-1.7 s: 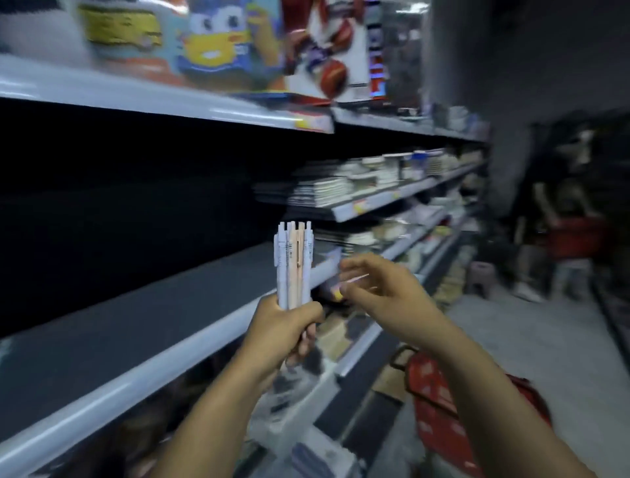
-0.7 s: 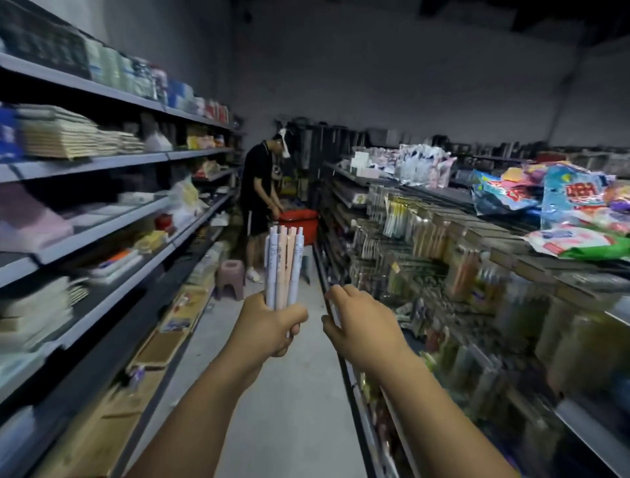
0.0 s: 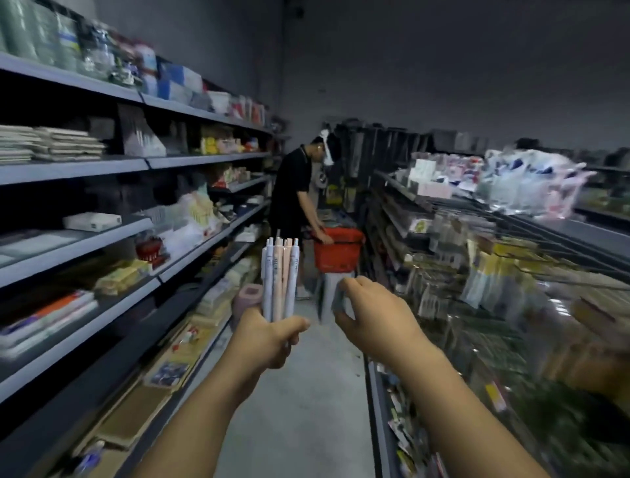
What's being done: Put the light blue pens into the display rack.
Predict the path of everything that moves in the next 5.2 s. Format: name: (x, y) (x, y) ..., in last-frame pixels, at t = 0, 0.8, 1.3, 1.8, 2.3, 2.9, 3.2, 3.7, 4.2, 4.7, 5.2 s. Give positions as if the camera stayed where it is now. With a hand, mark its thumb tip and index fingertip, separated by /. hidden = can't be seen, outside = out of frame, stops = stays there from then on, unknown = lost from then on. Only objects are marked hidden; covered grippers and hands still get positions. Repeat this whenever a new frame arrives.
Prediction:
bundle of light blue and peach pens: (280, 286) (266, 206) (239, 198) (198, 203) (181, 208) (170, 220) (166, 228) stops
light blue pen: hidden hidden hidden hidden hidden (176, 213) (173, 222) (163, 234) (163, 238) (165, 234) (166, 232)
left hand: (306, 318)/(293, 323) (278, 219)/(273, 221) (250, 206)/(246, 208) (209, 209)/(208, 210) (190, 210)/(194, 212) (178, 221)/(184, 225) (175, 230)/(177, 232) (171, 231)/(176, 236) stops
right hand: (333, 304)/(340, 289) (288, 215)/(289, 213) (254, 204)/(253, 201) (206, 202)/(203, 202) (183, 210)/(184, 212) (175, 212)/(175, 214) (172, 222)/(173, 224) (162, 236)/(166, 238) (162, 244)/(170, 240) (164, 235)/(165, 236) (171, 230)/(170, 232)

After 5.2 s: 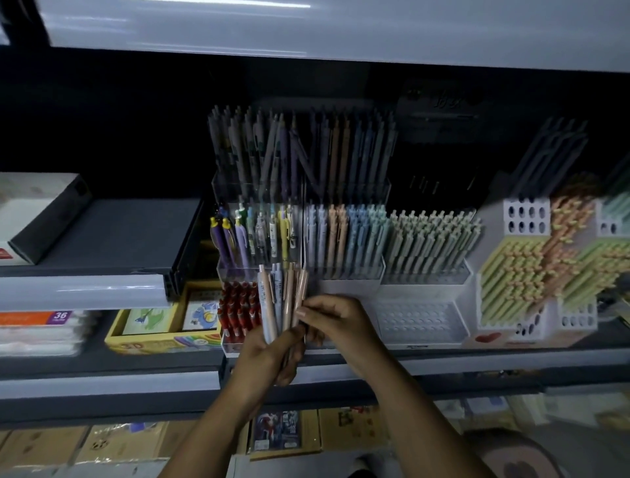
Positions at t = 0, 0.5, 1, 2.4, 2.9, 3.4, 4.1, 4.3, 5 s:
bundle of light blue and peach pens: (280, 306) (275, 302) (258, 296) (283, 305) (266, 306) (262, 305) (272, 307) stops
peach pen: (299, 296) (342, 272) (334, 285) hidden (328, 296) stops
peach pen: hidden hidden hidden (312, 292) (349, 280) (342, 288) (337, 293) stops
left hand: (301, 324)/(303, 348) (291, 322)/(295, 333) (280, 311)/(286, 327) (306, 324)/(314, 328) (289, 319)/(285, 344) (286, 317)/(288, 337) (296, 323)/(299, 340) (298, 321)/(300, 344) (295, 323)/(300, 339)
right hand: (300, 311)/(296, 313) (343, 278)/(340, 280) (333, 290)/(333, 289) (307, 298)/(310, 304) (349, 280)/(347, 289) (343, 286)/(345, 295) (336, 295)/(336, 308) (342, 294)/(342, 303) (346, 283)/(340, 285)

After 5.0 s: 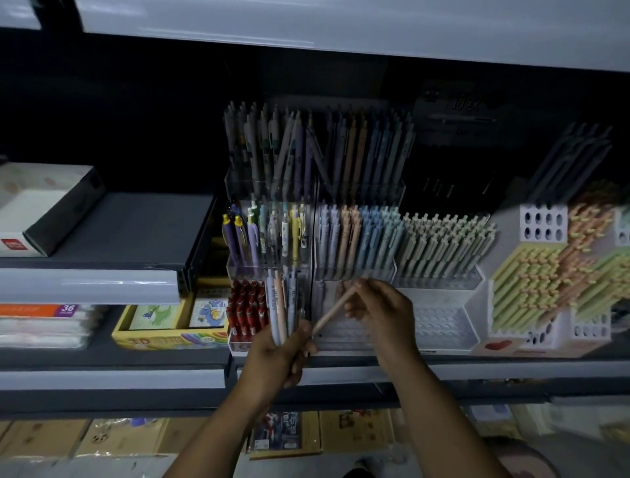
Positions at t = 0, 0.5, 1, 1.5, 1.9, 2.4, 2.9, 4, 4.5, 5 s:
bundle of light blue and peach pens: (282, 309) (285, 307) (286, 307) (285, 307) (287, 310) (273, 307) (264, 302) (274, 308) (278, 310) (279, 311)
peach pen: (334, 309) (355, 300) (347, 299) (347, 296) hidden hidden hidden hidden hidden hidden
light blue pen: hidden hidden hidden hidden (303, 302) (313, 296) (335, 281) (327, 294) hidden hidden
light blue pen: hidden hidden hidden hidden hidden hidden hidden hidden (304, 304) (317, 304)
left hand: (306, 324)/(310, 340) (309, 320)/(311, 349) (307, 322)/(308, 348) (307, 321)/(309, 350) (309, 327)/(315, 353) (300, 321)/(307, 344) (289, 317)/(295, 331) (298, 320)/(295, 342) (306, 324)/(303, 351) (306, 326)/(308, 334)
right hand: (358, 285)/(351, 286) (358, 297)/(355, 298) (346, 305)/(347, 305) (339, 297)/(356, 278) (311, 287)/(308, 278) (321, 278)/(317, 282) (342, 268)/(342, 267) (324, 285)/(331, 281) (312, 293)/(310, 293) (326, 284)/(321, 282)

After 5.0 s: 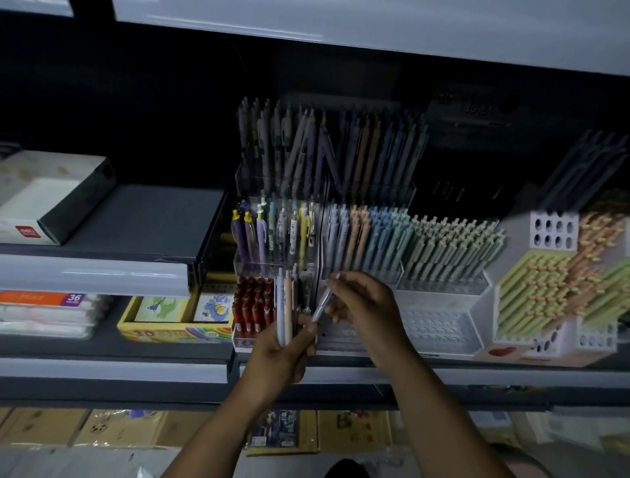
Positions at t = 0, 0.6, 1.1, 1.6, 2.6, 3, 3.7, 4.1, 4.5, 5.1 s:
bundle of light blue and peach pens: (285, 309) (266, 313) (275, 314) (273, 311) (279, 308) (293, 307) stops
light blue pen: (323, 303) (342, 300) (332, 301) (326, 303) (331, 299) hidden hidden hidden hidden hidden
peach pen: hidden hidden hidden hidden hidden (300, 301) (355, 297) (352, 300) (348, 301) (346, 304)
left hand: (312, 325)/(314, 333) (293, 323)/(298, 330) (298, 326)/(308, 333) (295, 325)/(302, 331) (300, 320)/(303, 329) (313, 319)/(309, 336) (302, 313)/(317, 328) (300, 312)/(315, 328) (302, 315)/(315, 330) (303, 316)/(316, 336)
right hand: (333, 284)/(328, 281) (361, 282)/(358, 280) (333, 297)/(333, 298) (326, 296)/(332, 296) (337, 278)/(343, 286) (310, 292)/(310, 292) (364, 288)/(365, 292) (352, 302)/(354, 311) (344, 305)/(350, 322) (337, 308)/(347, 319)

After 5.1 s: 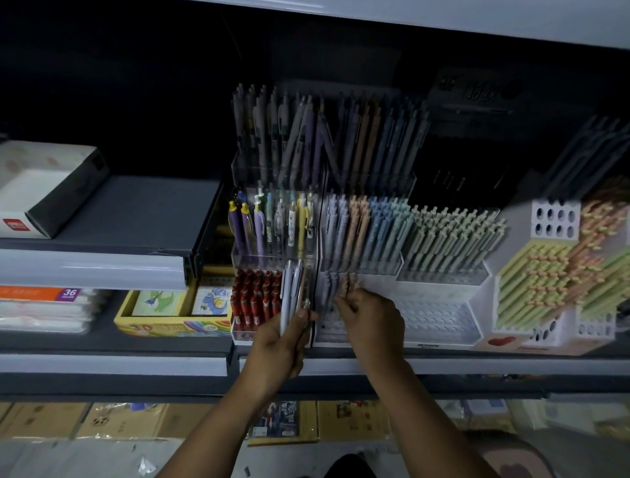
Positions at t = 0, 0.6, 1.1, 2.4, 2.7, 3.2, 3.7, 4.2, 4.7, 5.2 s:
bundle of light blue and peach pens: (290, 300) (291, 303) (288, 303) (289, 303) (291, 302) (291, 302) (303, 308) (299, 305) (293, 306) (293, 305)
peach pen: hidden hidden hidden hidden hidden hidden (320, 299) (357, 296) (359, 301) (354, 302)
left hand: (302, 309)/(316, 328) (302, 314)/(316, 327) (298, 315)/(314, 326) (300, 315)/(314, 329) (300, 314)/(316, 325) (302, 313)/(316, 325) (321, 322)/(311, 348) (313, 317)/(322, 339) (306, 321)/(314, 339) (305, 320)/(314, 340)
right hand: (336, 300)/(346, 311) (353, 283)/(354, 283) (347, 274)/(344, 274) (348, 269)/(348, 274) (356, 269)/(359, 276) (358, 267)/(358, 280) (320, 299)/(317, 303) (376, 278)/(367, 282) (365, 298)/(364, 297) (352, 307)/(356, 304)

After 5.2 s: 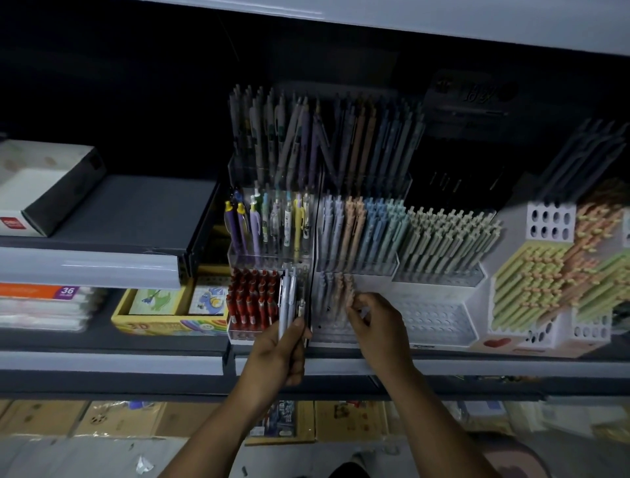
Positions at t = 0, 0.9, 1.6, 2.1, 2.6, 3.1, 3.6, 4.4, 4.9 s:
bundle of light blue and peach pens: (287, 305) (309, 310) hidden hidden hidden hidden hidden hidden hidden
light blue pen: hidden (317, 300) (339, 287) (333, 289) (328, 295) (328, 295) hidden hidden hidden
light blue pen: hidden hidden (296, 301) (295, 317) (302, 311) (303, 311) (308, 310) (332, 293) (328, 291)
left hand: (300, 320)/(308, 340) (320, 320)/(329, 340) (291, 317)/(288, 337) (293, 321)/(305, 327) (302, 324)/(311, 321) (303, 328)/(310, 326) (307, 330)/(312, 327) (291, 335)/(299, 330) (293, 342)/(302, 335)
right hand: (348, 307)/(351, 304) (326, 279)/(326, 277) (354, 260)/(356, 261) (340, 266)/(343, 267) (329, 284)/(333, 281) (330, 286)/(337, 282) (328, 271)/(327, 272) (345, 269)/(345, 266) (329, 274)/(331, 273)

